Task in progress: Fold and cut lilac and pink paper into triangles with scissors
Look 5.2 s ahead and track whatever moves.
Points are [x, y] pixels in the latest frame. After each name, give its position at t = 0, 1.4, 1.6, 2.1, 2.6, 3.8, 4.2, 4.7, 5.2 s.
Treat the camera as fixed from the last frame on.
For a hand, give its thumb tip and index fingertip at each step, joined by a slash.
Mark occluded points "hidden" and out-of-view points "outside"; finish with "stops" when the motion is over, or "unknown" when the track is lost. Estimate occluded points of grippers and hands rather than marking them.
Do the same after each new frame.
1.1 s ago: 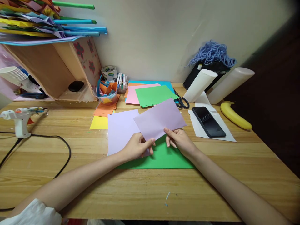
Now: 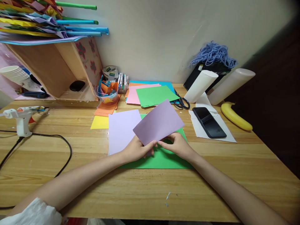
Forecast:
small lilac paper sheet: [158, 123] [158, 121] [156, 125] [158, 121] [156, 121] [168, 121] [165, 111] [151, 128] [151, 130]
left hand: [169, 144]/[166, 150] [167, 142]/[166, 149] [168, 145]/[166, 152] [161, 138]/[162, 146] [164, 141]/[161, 151] [157, 137]/[158, 140] [163, 137]/[163, 140] stops
right hand: [169, 145]/[166, 144] [190, 123]/[192, 124] [193, 121]/[187, 120] [180, 134]/[181, 135] [173, 142]/[173, 142] [189, 138]/[190, 141] [182, 129]/[177, 129] [170, 154]/[163, 135] [173, 141]/[163, 137]

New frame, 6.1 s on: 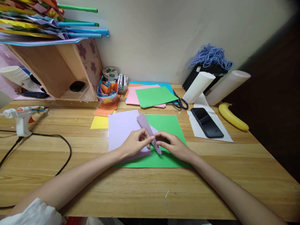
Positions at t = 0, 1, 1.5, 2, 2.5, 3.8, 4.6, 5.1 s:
small lilac paper sheet: [149, 133] [152, 123] [158, 132] [161, 135] [159, 136] [158, 130] [163, 131] [165, 133]
left hand: [166, 140]/[161, 144] [153, 136]/[149, 142] [148, 132]/[143, 141] [159, 139]/[162, 129] [158, 137]/[160, 125] [157, 135]/[159, 124] stops
right hand: [167, 146]/[163, 142] [178, 133]/[182, 137] [184, 129]/[185, 127] [181, 136]/[188, 132] [179, 126]/[184, 126] [179, 130]/[187, 130] [180, 136]/[184, 133] [182, 143]/[181, 141]

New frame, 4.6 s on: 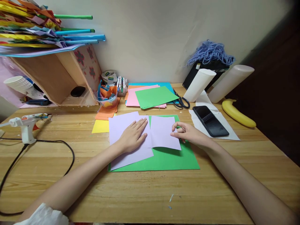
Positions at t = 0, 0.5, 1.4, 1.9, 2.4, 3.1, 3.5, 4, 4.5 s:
small lilac paper sheet: [164, 133] [166, 134] [170, 127] [160, 132] [150, 138] [167, 127] [174, 123] stops
torn lilac paper half: [138, 131] [139, 132] [140, 132] [144, 135] [152, 139] [169, 128] [168, 129] hidden hidden
large lilac paper sheet: [125, 137] [125, 137] [125, 137] [125, 137] [125, 137] [129, 141] [127, 138] [146, 108] [154, 128]
left hand: [158, 137]/[160, 124] [157, 136]/[159, 124] [153, 133]/[146, 118] [151, 128]/[142, 116] [156, 134]/[154, 120] [138, 126]/[134, 117] [130, 114]/[132, 115] [135, 110]/[135, 110] [161, 133]/[161, 136]
right hand: [181, 137]/[185, 134] [183, 144]/[183, 142] [189, 139]/[190, 140] [185, 142]/[183, 146] [178, 147]/[177, 149] [189, 126]/[189, 118] [189, 124]/[188, 119] [185, 135]/[171, 131] [177, 140]/[170, 123]

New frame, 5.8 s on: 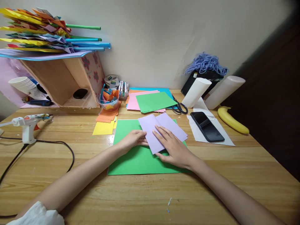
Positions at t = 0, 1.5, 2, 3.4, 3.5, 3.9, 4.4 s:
large lilac paper sheet: [153, 133] [156, 141] [157, 142] [157, 141] [157, 141] [158, 141] [159, 134]
right hand: [169, 156]/[164, 134] [175, 135]/[172, 139] [174, 138]/[174, 140] [179, 133]/[182, 141] [178, 135]/[182, 139] [185, 128]/[185, 136] [176, 137]/[174, 136]

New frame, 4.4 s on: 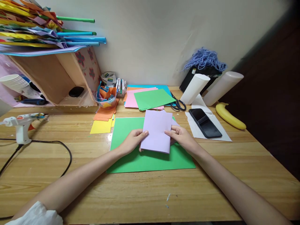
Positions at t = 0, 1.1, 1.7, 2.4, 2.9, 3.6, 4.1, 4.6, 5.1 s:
large lilac paper sheet: [157, 131] [156, 123] [159, 124] [160, 119] [154, 119] [161, 122] [155, 120] [157, 126] [151, 124]
left hand: [161, 135]/[159, 143] [163, 136]/[160, 139] [162, 136]/[159, 140] [168, 145]/[168, 152] [165, 140]/[163, 149] [166, 144]/[164, 152] [165, 142]/[162, 149] [162, 141]/[160, 149] [162, 139]/[160, 143]
right hand: [175, 135]/[172, 134] [172, 144]/[171, 140] [172, 139]/[173, 143] [167, 139]/[167, 148] [184, 124]/[181, 127] [173, 140]/[173, 144] [187, 125]/[187, 127] [179, 134]/[186, 138] [174, 135]/[175, 135]

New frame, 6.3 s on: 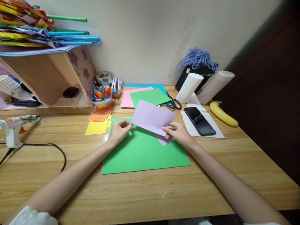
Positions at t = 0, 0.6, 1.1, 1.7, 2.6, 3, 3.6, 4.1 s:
large lilac paper sheet: [153, 118] [153, 119] [151, 120] [148, 127] [149, 127] [148, 130] [152, 141] [151, 142]
left hand: [143, 127]/[143, 129] [146, 127]/[145, 131] [142, 125]/[146, 123] [150, 131]/[149, 118] [146, 130]/[147, 118] [141, 131]/[148, 132] [132, 127]/[139, 132] [154, 138]/[155, 128]
right hand: [172, 131]/[176, 134] [172, 131]/[175, 133] [171, 133]/[176, 135] [168, 139]/[171, 140] [168, 139]/[172, 140] [185, 120]/[171, 135] [174, 132]/[173, 132] [174, 129]/[175, 135]

